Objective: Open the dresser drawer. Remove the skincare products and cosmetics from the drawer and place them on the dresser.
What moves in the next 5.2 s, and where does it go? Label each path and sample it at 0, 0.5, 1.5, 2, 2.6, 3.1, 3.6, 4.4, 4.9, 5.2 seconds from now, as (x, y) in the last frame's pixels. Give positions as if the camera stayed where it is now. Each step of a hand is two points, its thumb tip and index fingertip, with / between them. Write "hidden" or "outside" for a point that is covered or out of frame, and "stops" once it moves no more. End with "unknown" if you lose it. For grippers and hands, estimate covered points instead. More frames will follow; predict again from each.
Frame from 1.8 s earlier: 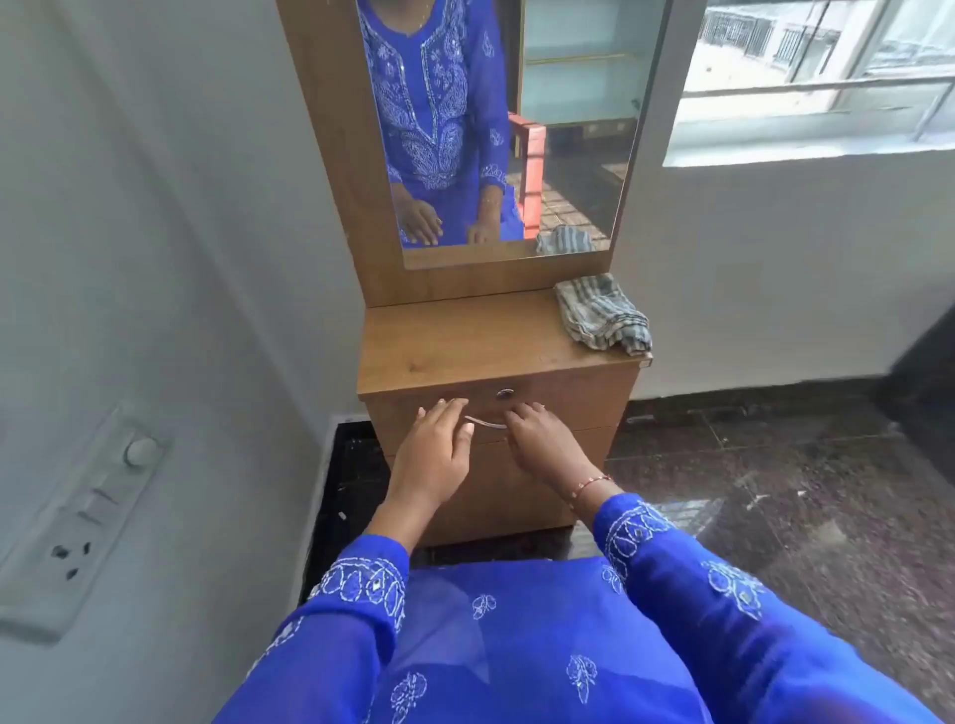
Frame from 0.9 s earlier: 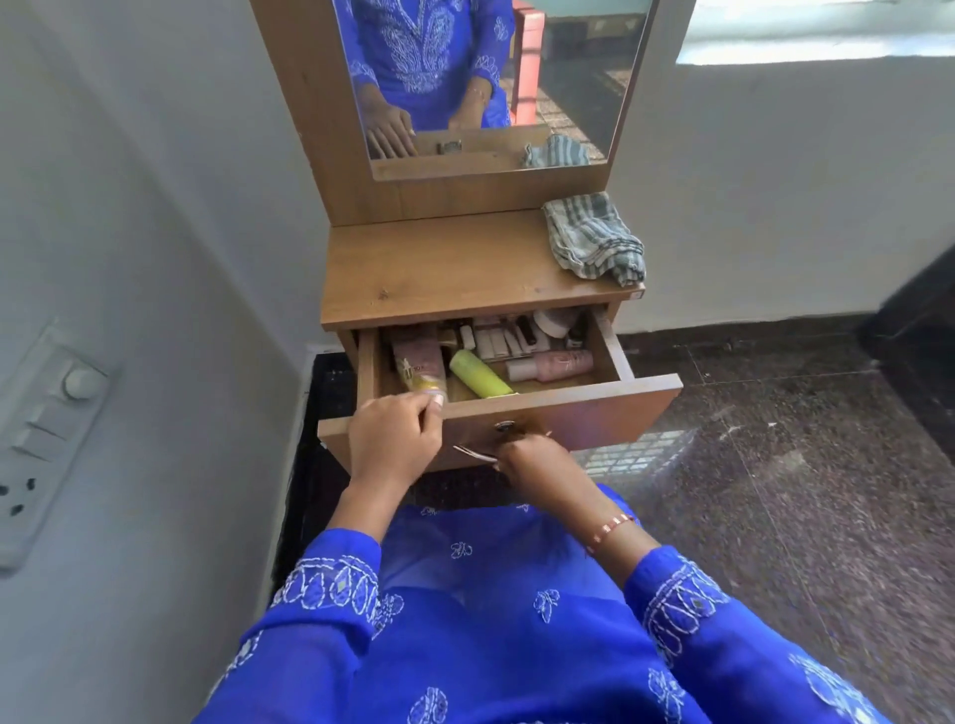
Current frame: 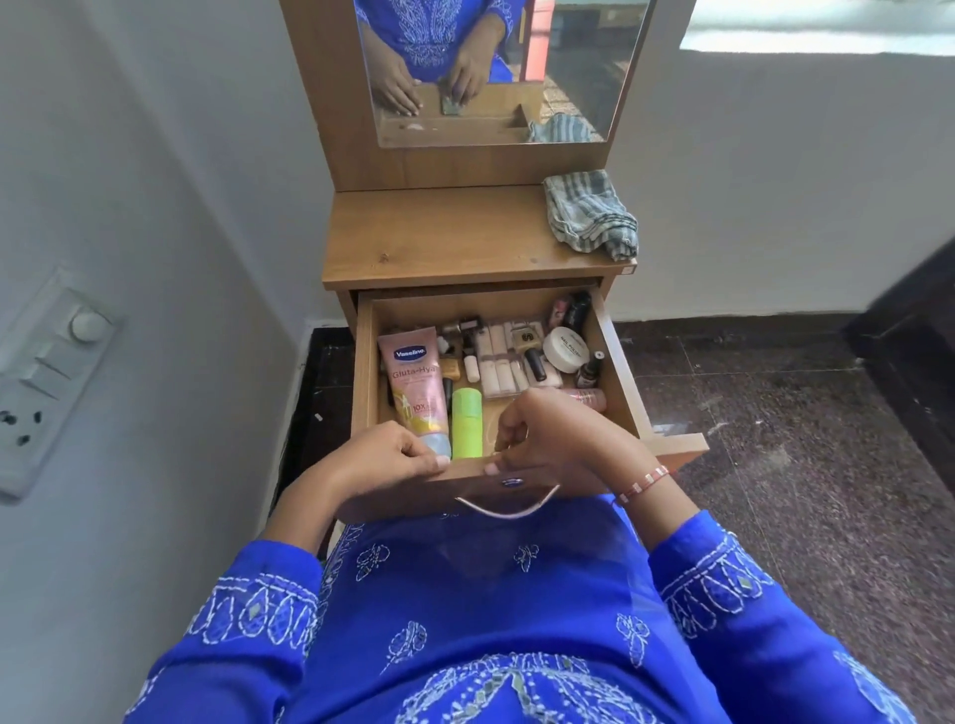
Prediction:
pink Vaseline tube: (418, 388) (418, 388) (422, 390) (425, 374) (373, 253) (354, 225) stops
lime green bottle: (467, 422) (467, 422) (464, 428) (488, 367) (467, 247) (432, 198) (422, 198) (403, 182) (399, 173) (399, 173)
left hand: (451, 462)/(429, 488) (440, 435)/(445, 457) (433, 413)/(380, 356) (431, 383)/(396, 345) (376, 256)/(362, 233) (360, 229)/(339, 227) (356, 219)/(343, 220) (359, 221)/(342, 223) (366, 219)/(352, 194) (404, 292)/(405, 269)
right hand: (487, 467)/(502, 450) (468, 430)/(486, 434) (459, 416)/(470, 391) (495, 349)/(491, 354) (473, 217)/(490, 221) (431, 160)/(434, 157) (408, 176)/(415, 169) (400, 172)/(408, 128) (461, 238)/(454, 229) (492, 326)/(486, 326)

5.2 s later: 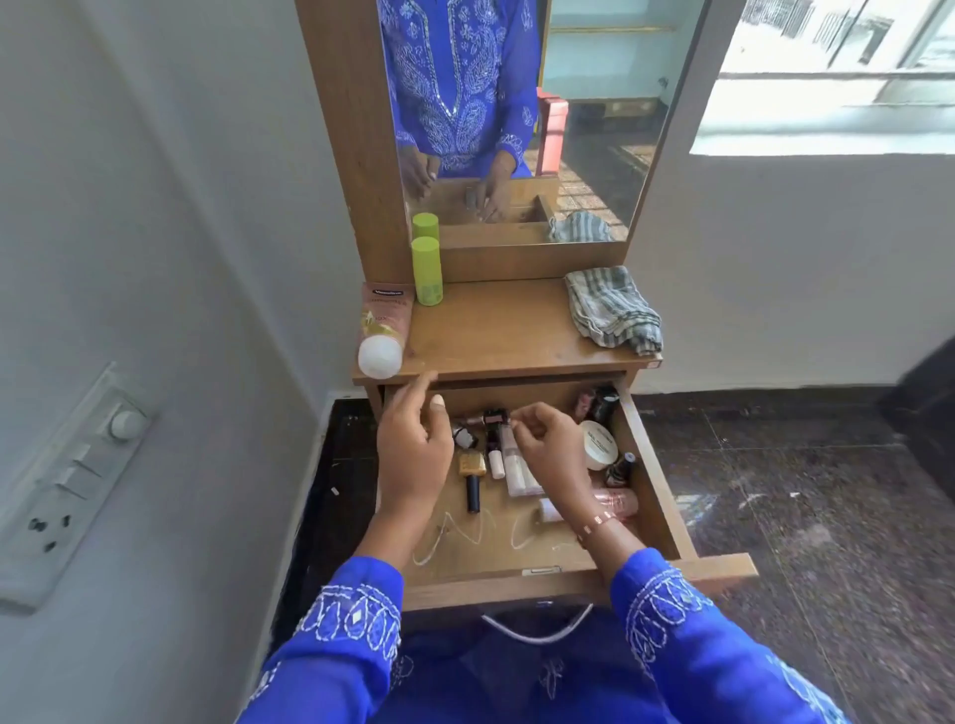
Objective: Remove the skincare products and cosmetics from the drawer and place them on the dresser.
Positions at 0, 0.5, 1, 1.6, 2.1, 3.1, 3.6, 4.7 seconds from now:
orange nail polish with black cap: (472, 475) (471, 473) (476, 463) (397, 445) (411, 452) (452, 275) (461, 275) (456, 282)
green nail polish with black cap: (415, 464) (415, 464) (415, 464) (420, 464) (443, 468) (475, 281) stops
left hand: (433, 398)/(434, 372) (438, 458)/(445, 435) (470, 480)/(473, 446) (401, 450)/(388, 437) (418, 448)/(404, 444) (456, 269)/(452, 264) (449, 261)/(460, 264) (429, 372)/(437, 360)
right hand: (519, 423)/(513, 422) (476, 511)/(469, 505) (489, 451)/(482, 450) (430, 507)/(408, 489) (449, 471)/(450, 464) (476, 249)/(481, 258) (475, 249)/(478, 252) (482, 424)/(471, 424)

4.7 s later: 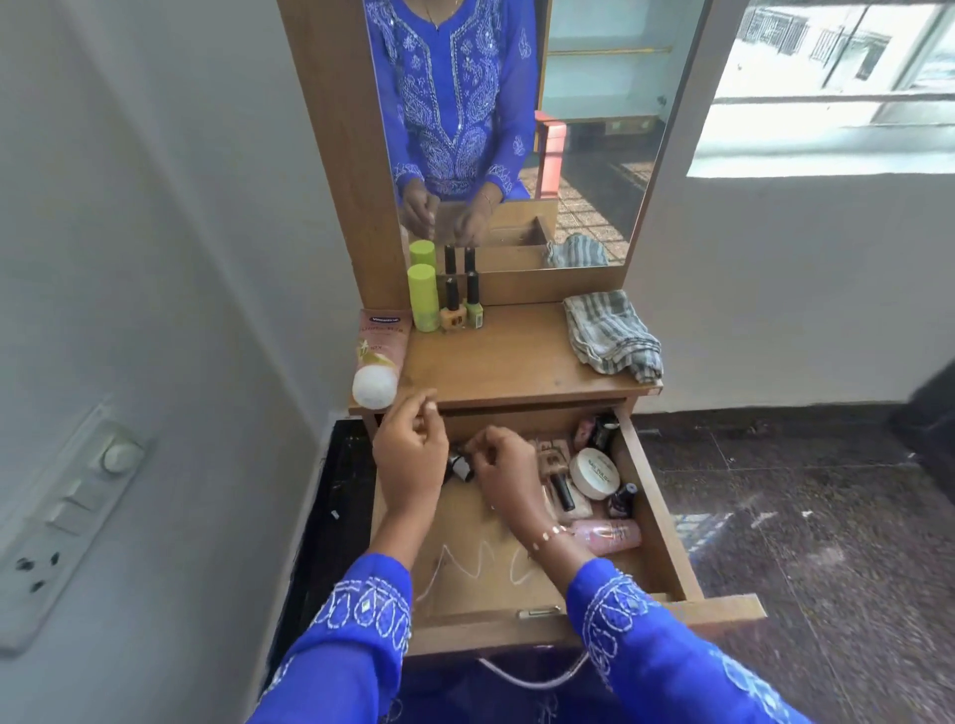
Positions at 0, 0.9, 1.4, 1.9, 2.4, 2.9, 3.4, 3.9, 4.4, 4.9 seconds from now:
bronze glitter nail polish: hidden (425, 461) (432, 468) (447, 484) (441, 380) (414, 317) stops
silver glitter nail polish with white label: (461, 467) (452, 483) (481, 474) (496, 472) (477, 384) (442, 321) stops
left hand: (424, 404)/(432, 390) (439, 492)/(422, 449) (433, 492)/(433, 470) (443, 489)/(440, 479) (443, 377)/(443, 365) (409, 317)/(416, 293) (413, 312)/(420, 294) (406, 320)/(412, 306) (445, 469)/(456, 460) (454, 483)/(456, 458)
right hand: (480, 455)/(468, 454) (465, 494)/(459, 474) (483, 471)/(488, 468) (502, 468)/(501, 464) (492, 372)/(490, 359) (447, 306)/(438, 298) (439, 310)/(430, 298) (473, 329)/(468, 328) (503, 451)/(492, 435) (494, 454)/(493, 445)

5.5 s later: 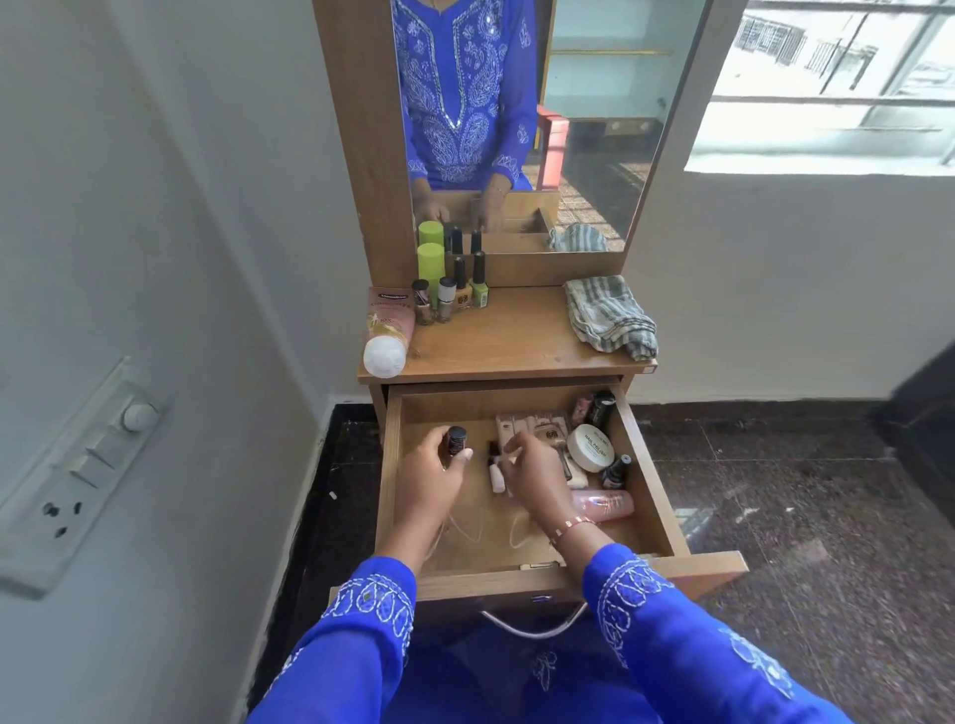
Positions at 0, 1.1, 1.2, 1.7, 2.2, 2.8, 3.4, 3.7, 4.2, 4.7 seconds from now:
mauve nail polish with dark cap: (452, 443) (445, 442) (447, 435) (442, 296) (450, 302) (457, 303) stops
dark nail polish with pale pink cap: (495, 469) (473, 476) (473, 468) (486, 302) (478, 306) (474, 300) stops
beige nail polish with tall black cap: (555, 446) (555, 446) (555, 446) (555, 446) (555, 446) (555, 446) (555, 446) (555, 446) (533, 442) (505, 458)
left hand: (467, 448)/(449, 427) (465, 444)/(445, 424) (466, 436)/(447, 416) (463, 301)/(449, 285) (461, 303)/(454, 290) (451, 301)/(450, 283) (462, 364)/(456, 341) (479, 449)/(485, 430) (493, 466)/(501, 441) (500, 465)/(507, 443)
right hand: (501, 456)/(509, 451) (471, 470)/(488, 472) (469, 465)/(486, 473) (493, 291)/(504, 296) (488, 287)/(481, 283) (489, 284)/(477, 280) (541, 347)/(535, 350) (563, 452)/(554, 442) (544, 438)/(541, 438) (552, 408)/(550, 428)

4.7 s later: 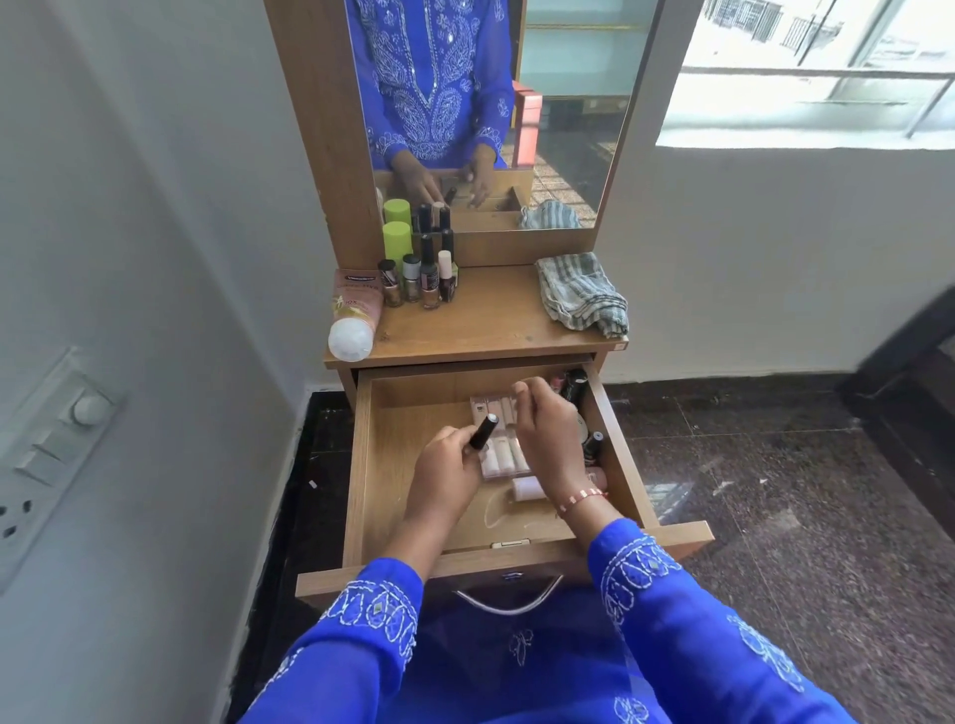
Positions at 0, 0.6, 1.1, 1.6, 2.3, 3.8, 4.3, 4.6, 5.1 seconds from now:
beige nail polish with tall black cap: (477, 439) (463, 436) (441, 427) (446, 429) (464, 301) (521, 257) stops
round white jar: (576, 427) (548, 424) (506, 423) (503, 429) (508, 294) (483, 273) stops
left hand: (473, 447)/(479, 425) (467, 446)/(464, 426) (448, 433)/(442, 423) (455, 436)/(450, 429) (478, 304)/(471, 298) (478, 282)/(476, 266) (478, 277)/(482, 267) (455, 322)/(460, 314) (461, 430)/(470, 422)
right hand: (523, 388)/(521, 408) (552, 455)/(547, 463) (509, 440)/(496, 426) (492, 449)/(507, 402) (490, 310)/(519, 281) (537, 231)/(521, 233) (531, 229)/(520, 222) (534, 274)/(513, 282) (539, 435)/(538, 422)

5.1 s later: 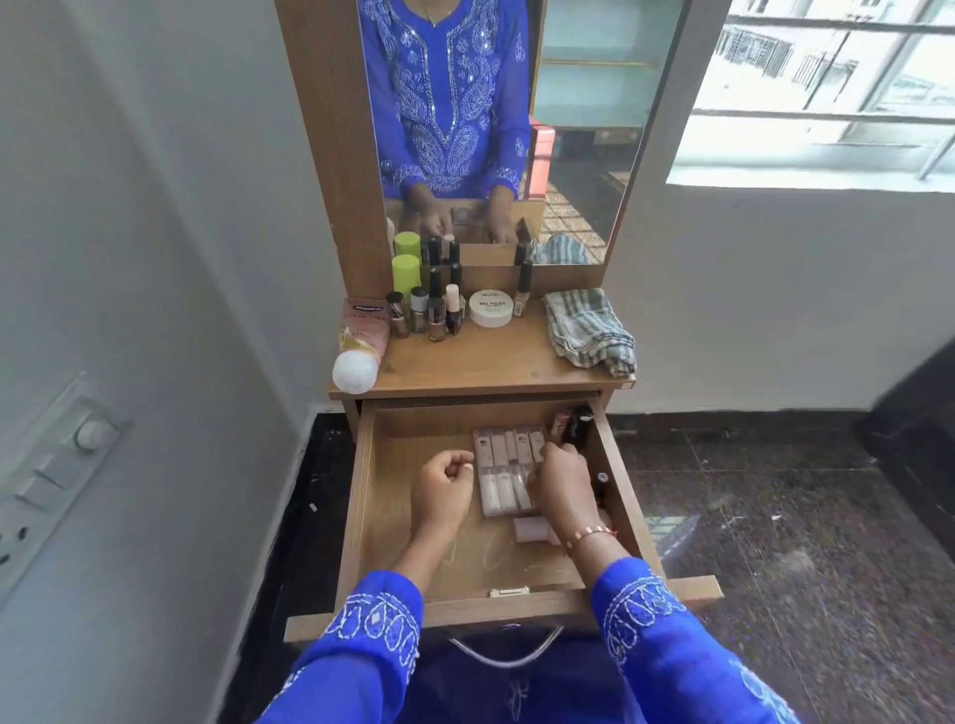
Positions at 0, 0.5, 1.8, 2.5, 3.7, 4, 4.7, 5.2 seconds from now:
clear box of artificial nails: (509, 470) (497, 473) (480, 402) (495, 360) stops
pink bottle with pale cap: (546, 528) (546, 528) (546, 528) (546, 528) (526, 518) (498, 488) (481, 484) (421, 381)
small dark nail polish bottle: (600, 487) (600, 487) (600, 487) (600, 487) (600, 487) (600, 487) (568, 501) (491, 354)
left hand: (463, 466)/(472, 458) (466, 489)/(457, 476) (439, 410)/(447, 406) (468, 393)/(464, 369) (477, 494)/(480, 476) (502, 495)/(510, 491) (488, 484)/(491, 491) (416, 367)/(415, 366)
right hand: (543, 473)/(542, 459) (525, 485)/(533, 462) (512, 412)/(521, 401) (531, 366)/(540, 352) (508, 490)/(515, 479) (511, 452)/(513, 446) (584, 489)/(580, 489) (510, 336)/(506, 326)

